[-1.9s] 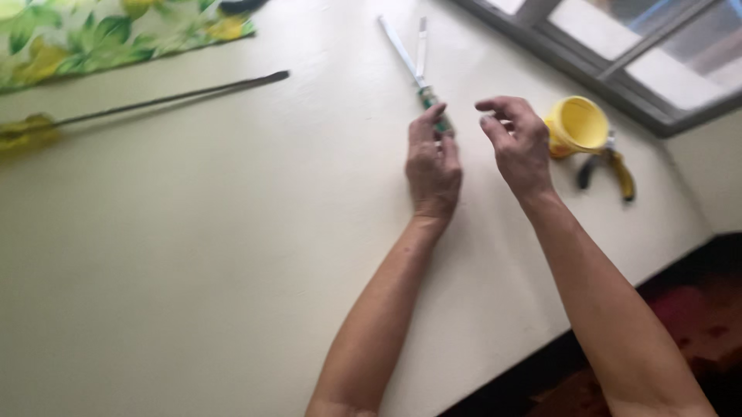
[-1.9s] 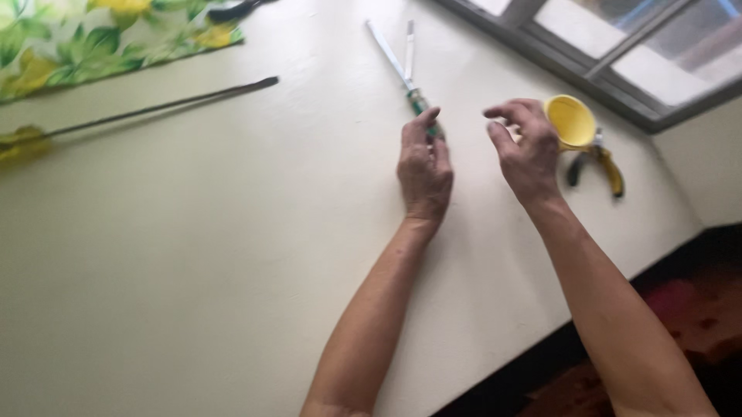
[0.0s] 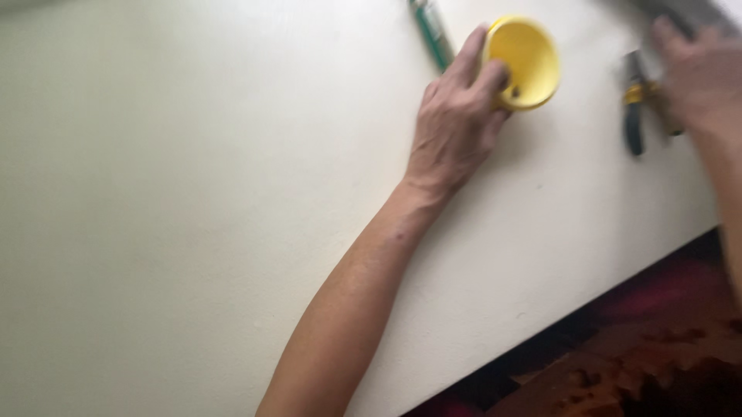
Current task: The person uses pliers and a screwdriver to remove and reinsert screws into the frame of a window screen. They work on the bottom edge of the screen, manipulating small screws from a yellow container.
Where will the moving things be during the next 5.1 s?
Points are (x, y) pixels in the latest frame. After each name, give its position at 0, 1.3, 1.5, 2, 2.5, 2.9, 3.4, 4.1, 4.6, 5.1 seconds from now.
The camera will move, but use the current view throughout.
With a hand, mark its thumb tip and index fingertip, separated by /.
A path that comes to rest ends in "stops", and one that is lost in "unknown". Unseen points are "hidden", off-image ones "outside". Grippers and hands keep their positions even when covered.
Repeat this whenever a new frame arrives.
yellow plastic container: (519, 64) (596, 54) (589, 51) (571, 55) (574, 52) (575, 63) (579, 61) (591, 68) (588, 69) (580, 71)
long metal screw: hidden hidden hidden hidden hidden (607, 56) (634, 57) hidden hidden hidden
left hand: (513, 102)/(504, 76) (549, 100)/(577, 69) (545, 102)/(579, 71) (538, 95)/(570, 63) (542, 90)/(569, 55) (559, 99)/(562, 62) (558, 104)/(559, 61) (553, 111)/(565, 80) (551, 108)/(575, 88) (548, 109)/(574, 87)

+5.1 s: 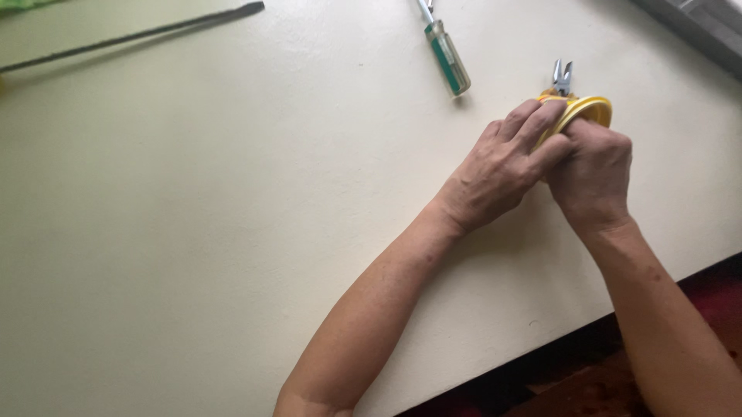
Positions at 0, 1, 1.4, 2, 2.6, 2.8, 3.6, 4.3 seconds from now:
yellow plastic container: (573, 125) (536, 124) (525, 123) (505, 111) (438, 55) stops
yellow and black pliers: (560, 88) (560, 88) (560, 88) (560, 88) (560, 88) (560, 84) (512, 55) (512, 55)
left hand: (545, 155)/(565, 138) (535, 149)/(525, 118) (522, 151)/(515, 125) (509, 147)/(501, 113) (697, 64)/(711, 21) (681, 90)/(696, 28) (735, 63)/(737, 49) (714, 71)/(726, 49)

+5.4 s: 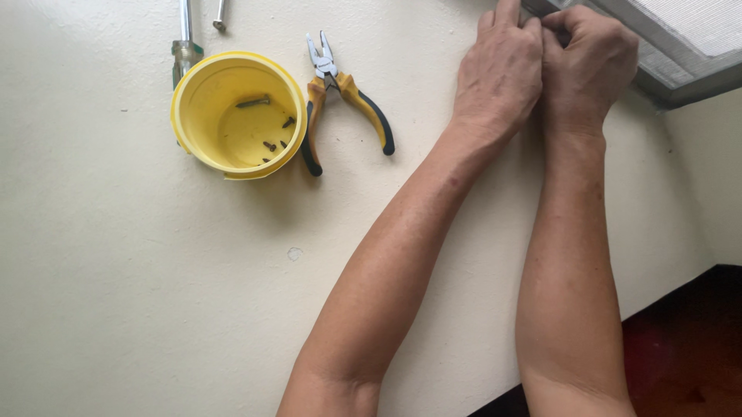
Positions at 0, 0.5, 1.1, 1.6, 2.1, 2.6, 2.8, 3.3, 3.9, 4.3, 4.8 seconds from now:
yellow plastic container: (240, 116) (240, 116) (240, 116) (240, 116) (240, 116) (240, 116) (240, 116) (240, 116) (240, 116) (269, 108) (260, 112)
yellow and black pliers: (332, 88) (332, 88) (332, 88) (332, 88) (332, 88) (332, 88) (332, 88) (332, 88) (376, 71) (397, 84) (515, 107)
green-handled screwdriver: (187, 39) (187, 39) (187, 39) (187, 39) (187, 39) (187, 39) (187, 39) (187, 39) (187, 39) (215, 37) (207, 45)
left hand: (531, 49)/(528, 40) (536, 54)/(537, 41) (536, 51)/(530, 37) (539, 48)/(533, 47) (536, 42)/(528, 50) (537, 41)/(527, 51) (537, 35)/(529, 34) (513, 149)/(528, 91) (429, 137)/(441, 126) (413, 175)/(392, 112) (515, 142)/(509, 108)
right hand: (548, 26)/(548, 23) (568, 23)/(564, 21) (552, 15)/(552, 14) (548, 16)/(548, 18) (544, 21)/(554, 27) (542, 19)/(545, 23) (547, 9)/(555, 21) outside (633, 59)/(637, 55) (426, 119)/(449, 119) (580, 128)/(560, 134)

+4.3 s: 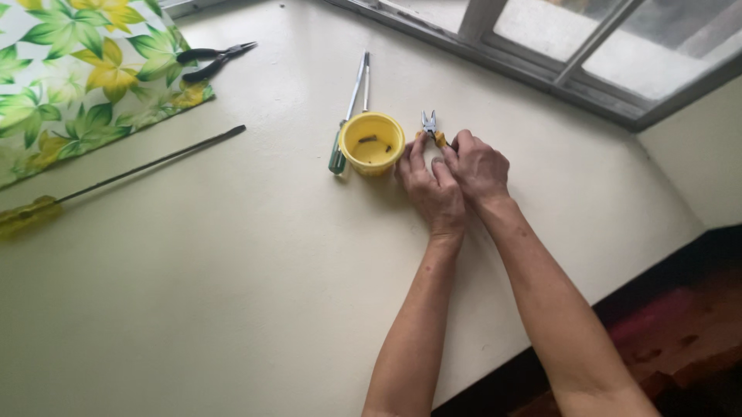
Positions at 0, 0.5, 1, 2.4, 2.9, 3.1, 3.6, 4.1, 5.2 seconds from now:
yellow and black pliers: (431, 137) (511, 146) (545, 135) (513, 121) (510, 115) (506, 106) (512, 87) (496, 82) (466, 78)
left hand: (436, 160)/(427, 136) (491, 155)/(488, 141) (487, 171)/(480, 154) (477, 171)/(489, 139) (467, 163)/(473, 135) (466, 169)/(469, 138) (468, 168)/(472, 135) (462, 168)/(467, 137) (463, 168)/(466, 139)
right hand: (446, 148)/(459, 149) (527, 148)/(520, 153) (552, 137)/(534, 144) (504, 149)/(515, 157) (513, 159)/(517, 168) (512, 151)/(518, 157) (514, 125)/(525, 135) (508, 122)/(522, 131) (531, 113)/(532, 109)

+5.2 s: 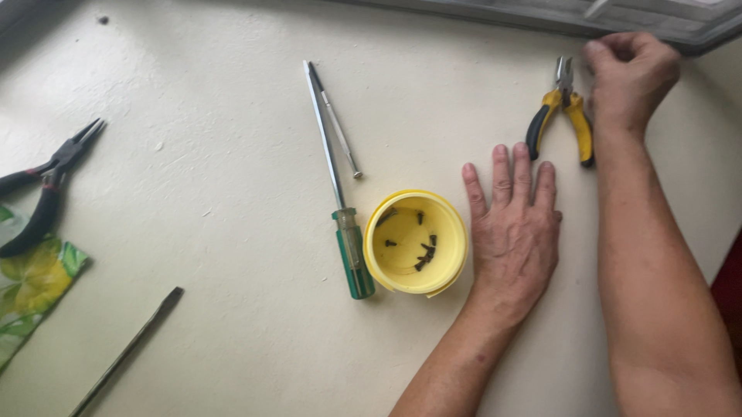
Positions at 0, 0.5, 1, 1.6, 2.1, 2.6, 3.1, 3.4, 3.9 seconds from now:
left hand: (554, 213)/(542, 162) (550, 210)/(534, 157) (547, 208)/(535, 156) (540, 206)/(532, 155) (552, 212)/(537, 157) (558, 217)/(543, 159) stops
right hand: (600, 51)/(601, 46) (626, 80)/(630, 64) (612, 68)/(614, 58) (597, 43)/(602, 33) (603, 37)/(608, 35) (603, 35)/(608, 39) (603, 31)/(601, 37) (601, 36)/(599, 41) (600, 26)/(593, 52)

